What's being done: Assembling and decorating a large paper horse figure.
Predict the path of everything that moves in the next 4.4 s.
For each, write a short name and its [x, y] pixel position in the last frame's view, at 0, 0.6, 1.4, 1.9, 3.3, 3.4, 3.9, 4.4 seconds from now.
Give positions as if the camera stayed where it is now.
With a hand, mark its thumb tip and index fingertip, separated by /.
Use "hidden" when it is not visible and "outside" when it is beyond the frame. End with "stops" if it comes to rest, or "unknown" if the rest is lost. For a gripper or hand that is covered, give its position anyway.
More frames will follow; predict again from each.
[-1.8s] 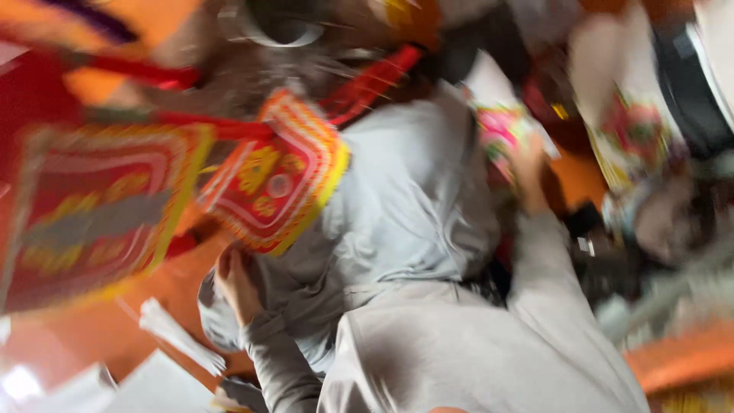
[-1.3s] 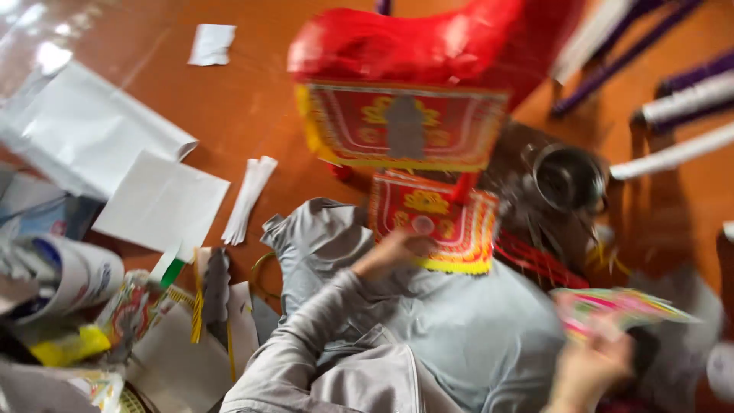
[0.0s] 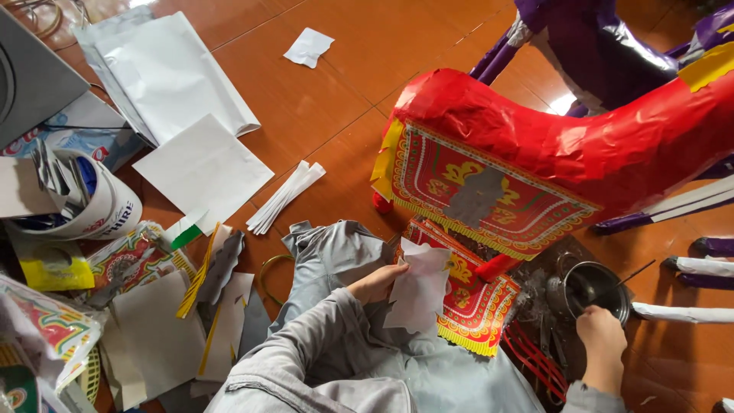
pink paper ornament with green border: [419, 287] [454, 293] [481, 269] [484, 265] [487, 271] [491, 270] stops
thin glue applicator stick: [592, 298] [576, 330] [480, 269] [506, 319] [525, 286] [532, 286] [514, 287] [515, 338]
left hand: [406, 265]/[416, 273] [445, 277]/[452, 274] [466, 276]/[468, 279] [468, 273]/[477, 279] stops
right hand: [590, 317]/[584, 313] [577, 379]/[569, 366] [485, 312]/[487, 293] [510, 367]/[509, 349] [518, 323]/[526, 302] [521, 321]/[526, 305] [509, 320]/[511, 301] [510, 367]/[510, 350]

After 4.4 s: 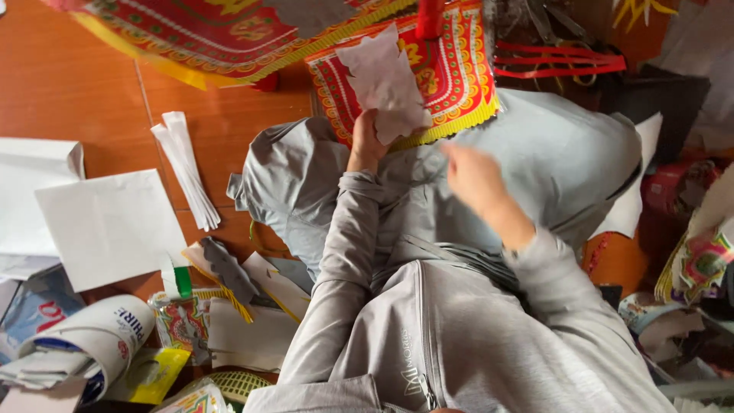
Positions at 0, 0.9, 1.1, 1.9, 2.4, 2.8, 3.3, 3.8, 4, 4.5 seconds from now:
pink paper ornament with green border: [384, 83] [385, 84] [388, 88] [377, 165] [232, 265] outside outside outside outside outside
thin glue applicator stick: [436, 134] [408, 113] [429, 91] hidden hidden hidden hidden hidden hidden hidden
left hand: [375, 108]/[389, 106] [372, 104]/[388, 99] [374, 107]/[389, 101] [324, 180]/[344, 165] [257, 198]/[237, 187] outside outside outside outside outside
right hand: [451, 162]/[441, 147] [445, 145]/[428, 127] [466, 135]/[457, 112] [401, 139]/[396, 114] [377, 173]/[365, 153] outside outside outside outside outside

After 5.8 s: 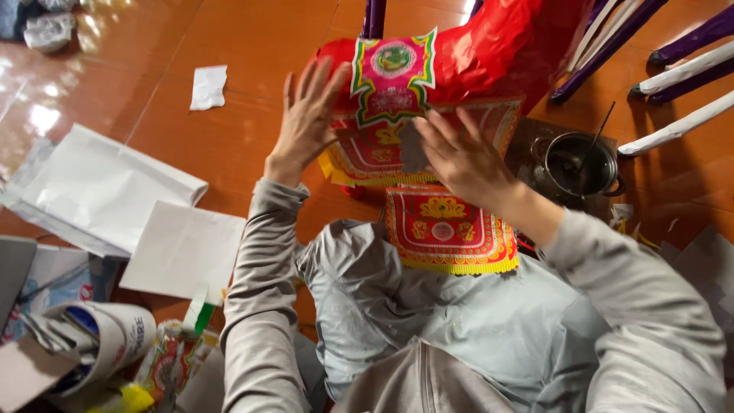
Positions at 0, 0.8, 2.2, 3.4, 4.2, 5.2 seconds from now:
red paper horse: [436, 78] [436, 78] [436, 111] [433, 85] [490, 111] [501, 131]
left hand: [354, 139]/[344, 66] [401, 151]/[382, 121] [397, 245]/[394, 242] [405, 217]/[398, 199] [400, 200]/[397, 185] [463, 298]/[466, 293]
right hand: [432, 160]/[427, 141] [465, 282]/[464, 274] [488, 201]/[497, 177] [468, 180]/[475, 164] [474, 198]/[487, 190] [653, 375]/[665, 388]

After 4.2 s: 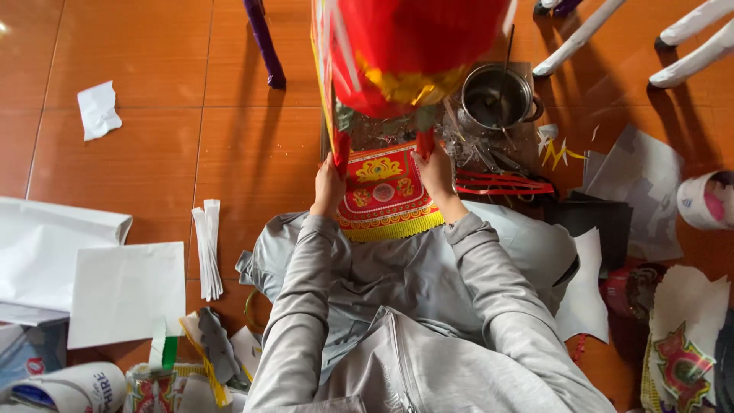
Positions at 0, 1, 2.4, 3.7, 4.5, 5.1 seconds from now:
red paper horse: [396, 57] [388, 106] stops
thin glue applicator stick: hidden hidden hidden [497, 90] [438, 202] [387, 196]
yellow and purple scalloped paper with white back: hidden [574, 255] [585, 215] [384, 216] [380, 206] [375, 214]
left hand: [344, 168]/[337, 154] [420, 249]/[422, 244] [410, 231]/[413, 219] [341, 212]/[343, 202] [341, 210]/[330, 181] [335, 213]/[333, 189]
right hand: [412, 151]/[423, 141] [596, 278]/[607, 286] [535, 257]/[535, 260] [499, 124]/[497, 118] [462, 222]/[454, 211] [404, 218]/[405, 217]

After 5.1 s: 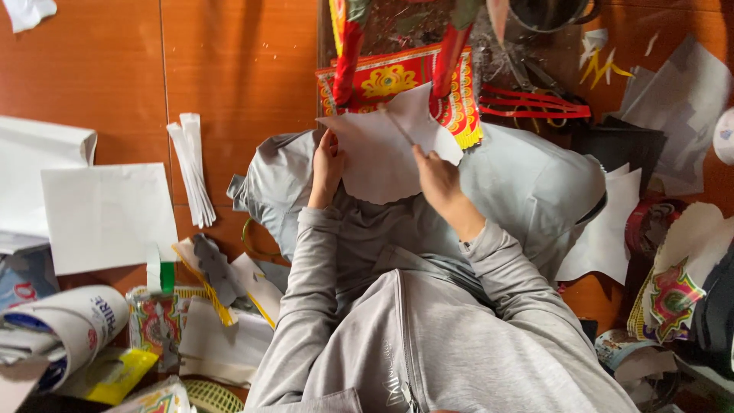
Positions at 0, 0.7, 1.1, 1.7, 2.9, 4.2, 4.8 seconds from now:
thin glue applicator stick: [401, 131] [338, 132] [358, 141] [366, 161] [415, 130] [482, 134] [467, 119]
yellow and purple scalloped paper with white back: [388, 151] [396, 144] [397, 140] [396, 143] [387, 144] [395, 144] [393, 141]
left hand: [344, 152]/[338, 125] [346, 152]/[339, 124] [346, 144]/[348, 127] [319, 129]/[347, 126] [343, 145]/[346, 126] [346, 157]/[344, 128] [347, 158]/[346, 129]
right hand: [421, 156]/[422, 154] [374, 157]/[360, 143] [395, 169]/[382, 154] [400, 198]/[391, 181] [438, 155]/[433, 143] [508, 148]/[505, 149] [495, 141]/[490, 135]

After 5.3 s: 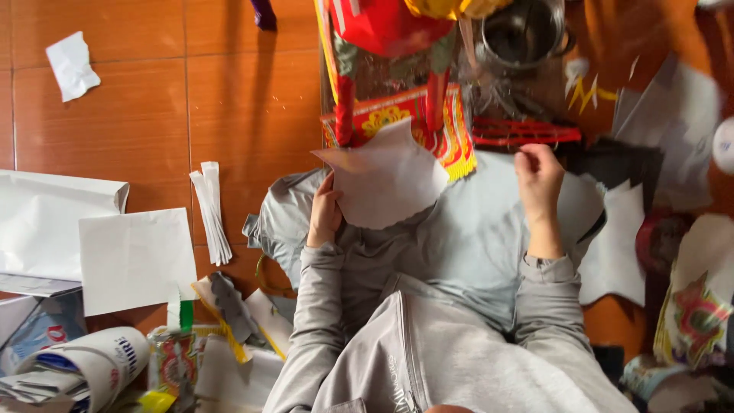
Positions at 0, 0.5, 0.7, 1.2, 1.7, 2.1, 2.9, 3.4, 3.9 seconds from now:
yellow and purple scalloped paper with white back: [384, 178] [376, 207] [381, 212] [376, 214] [326, 217] [362, 219] [351, 160] [330, 159] [263, 212]
left hand: [342, 195]/[341, 165] [343, 210]/[336, 185] [349, 207]/[339, 183] [387, 233]/[373, 200] [312, 193]/[320, 181] [272, 170]/[287, 169] [247, 133]/[258, 134] [221, 141]/[236, 143] [116, 116]/[161, 129]
right hand: [514, 155]/[516, 150] [521, 109]/[504, 106] [459, 148]/[452, 149] [365, 180]/[367, 177] [349, 232]/[347, 227] [385, 190]/[380, 194] [430, 122]/[428, 131] [398, 147]/[399, 144] [307, 277]/[296, 271]

